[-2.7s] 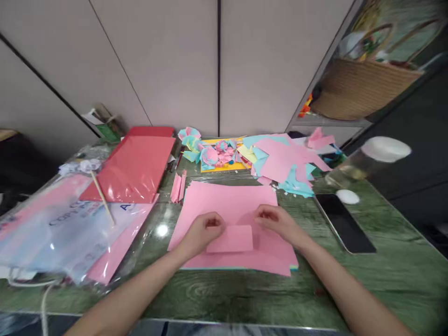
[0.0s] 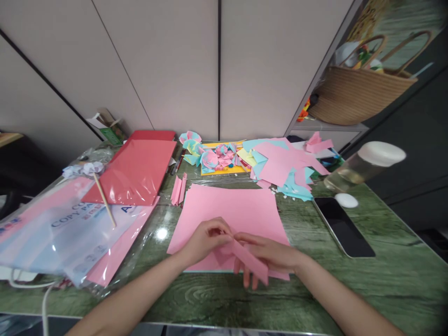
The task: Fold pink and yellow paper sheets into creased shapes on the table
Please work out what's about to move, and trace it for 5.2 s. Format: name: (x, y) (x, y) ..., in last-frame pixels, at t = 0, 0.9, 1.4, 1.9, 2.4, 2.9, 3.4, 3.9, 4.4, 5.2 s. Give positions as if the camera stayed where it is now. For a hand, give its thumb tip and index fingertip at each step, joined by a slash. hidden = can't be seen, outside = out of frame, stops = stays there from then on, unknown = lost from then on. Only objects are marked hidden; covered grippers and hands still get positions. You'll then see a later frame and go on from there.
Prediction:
small folded pink paper: (249, 259) (240, 251) (234, 242) (240, 244) stops
left hand: (235, 238)/(230, 240) (235, 236)/(235, 220) (228, 229)/(225, 226) (219, 243)/(234, 226) (220, 246)/(233, 227) (220, 246)/(232, 227) (220, 245)/(232, 227) (225, 242)/(234, 227) stops
right hand: (243, 248)/(229, 246) (244, 233)/(237, 223) (246, 224)/(244, 224) (246, 223)/(249, 228) stops

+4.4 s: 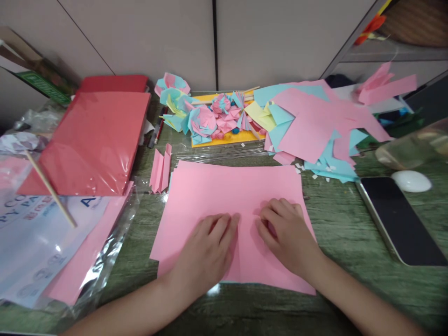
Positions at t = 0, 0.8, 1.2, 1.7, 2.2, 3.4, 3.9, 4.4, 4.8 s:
small folded pink paper: (247, 246) (247, 249) (245, 249) (244, 248) (245, 245) (246, 237) (242, 226) (239, 224) (237, 224)
left hand: (228, 243)/(239, 219) (226, 243)/(239, 219) (227, 243)/(240, 221) (225, 243)/(239, 217) (225, 247)/(236, 219) (225, 235)/(226, 209) (235, 242)/(225, 205) (233, 241)/(223, 205) (225, 236)/(218, 202)
right hand: (258, 219)/(257, 222) (258, 221)/(257, 225) (258, 221)/(259, 227) (258, 222)/(257, 227) (259, 218)/(259, 221) (265, 216)/(269, 224) (256, 220)/(258, 214) (251, 231)/(248, 200) (252, 229)/(249, 200)

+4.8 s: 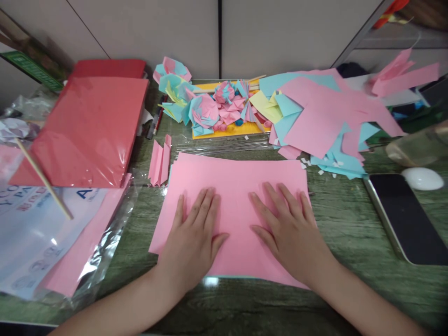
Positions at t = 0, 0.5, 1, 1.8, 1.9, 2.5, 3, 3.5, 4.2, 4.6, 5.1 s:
small folded pink paper: (239, 219) (241, 220) (246, 227) (245, 231) (245, 232) (245, 230) (245, 229) stops
left hand: (227, 231)/(219, 196) (224, 229)/(237, 215) (230, 239)/(235, 236) (224, 228)/(229, 229) (221, 228)/(227, 226) (255, 286)/(252, 246) (256, 292)/(251, 250) stops
right hand: (255, 225)/(252, 195) (282, 226)/(242, 224) (260, 238)/(252, 226) (260, 226)/(265, 227) (259, 226)/(265, 228) (260, 224)/(267, 226) (264, 221)/(267, 222) (263, 219)/(267, 221) (263, 216)/(269, 220) stops

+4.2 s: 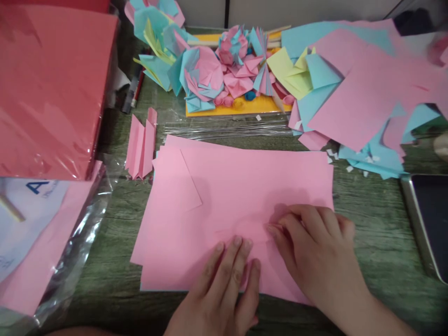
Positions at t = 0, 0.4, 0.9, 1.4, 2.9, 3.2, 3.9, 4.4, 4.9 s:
small folded pink paper: (249, 233) (247, 233) (247, 233) (247, 233) (252, 233) (251, 233) (257, 237) (262, 246) (257, 250)
left hand: (260, 310)/(257, 263) (260, 308)/(257, 263) (260, 310)/(255, 264) (262, 313)/(256, 263) (272, 330)/(268, 261) outside/(271, 269) outside/(273, 270) outside/(271, 270) outside/(242, 273)
right hand: (275, 224)/(280, 226) (272, 223)/(280, 228) (271, 223)/(281, 229) (270, 223)/(280, 228) (279, 223)/(284, 217) (275, 228)/(284, 214) (278, 235)/(282, 213) (282, 236)/(279, 214) (284, 236)/(280, 213)

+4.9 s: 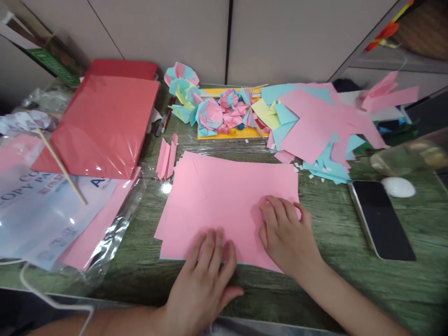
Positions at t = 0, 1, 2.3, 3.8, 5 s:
small folded pink paper: (244, 231) (251, 224) (251, 234) (249, 232) (247, 229)
left hand: (244, 289)/(233, 245) (222, 236)/(233, 226) (234, 228)/(228, 233) (248, 235)/(244, 225) (243, 232)/(242, 221)
right hand: (264, 221)/(262, 206) (271, 214)/(267, 206) (278, 223)/(279, 230) (264, 226)/(261, 225) (273, 245)/(264, 228)

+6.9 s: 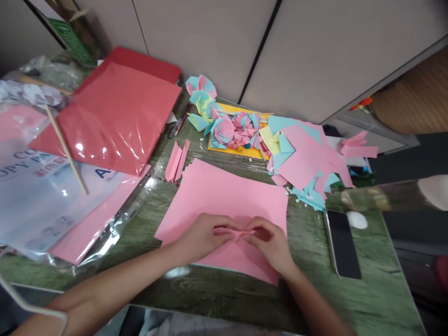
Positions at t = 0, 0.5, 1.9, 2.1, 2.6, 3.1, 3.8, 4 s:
small folded pink paper: (237, 233) (236, 239) (245, 249) (245, 250) (246, 251) (244, 248) (246, 247) (249, 244)
left hand: (238, 236)/(243, 231) (245, 251)/(243, 240) (249, 252)/(242, 256) (251, 254)/(241, 259) (246, 252)/(240, 261) (250, 250)/(241, 256) (248, 249)/(241, 254) (245, 246)/(242, 250)
right hand: (241, 236)/(246, 233) (239, 244)/(242, 237) (246, 254)/(248, 251) (246, 251)/(249, 253) (251, 248)/(250, 252) (246, 245)/(247, 252) stops

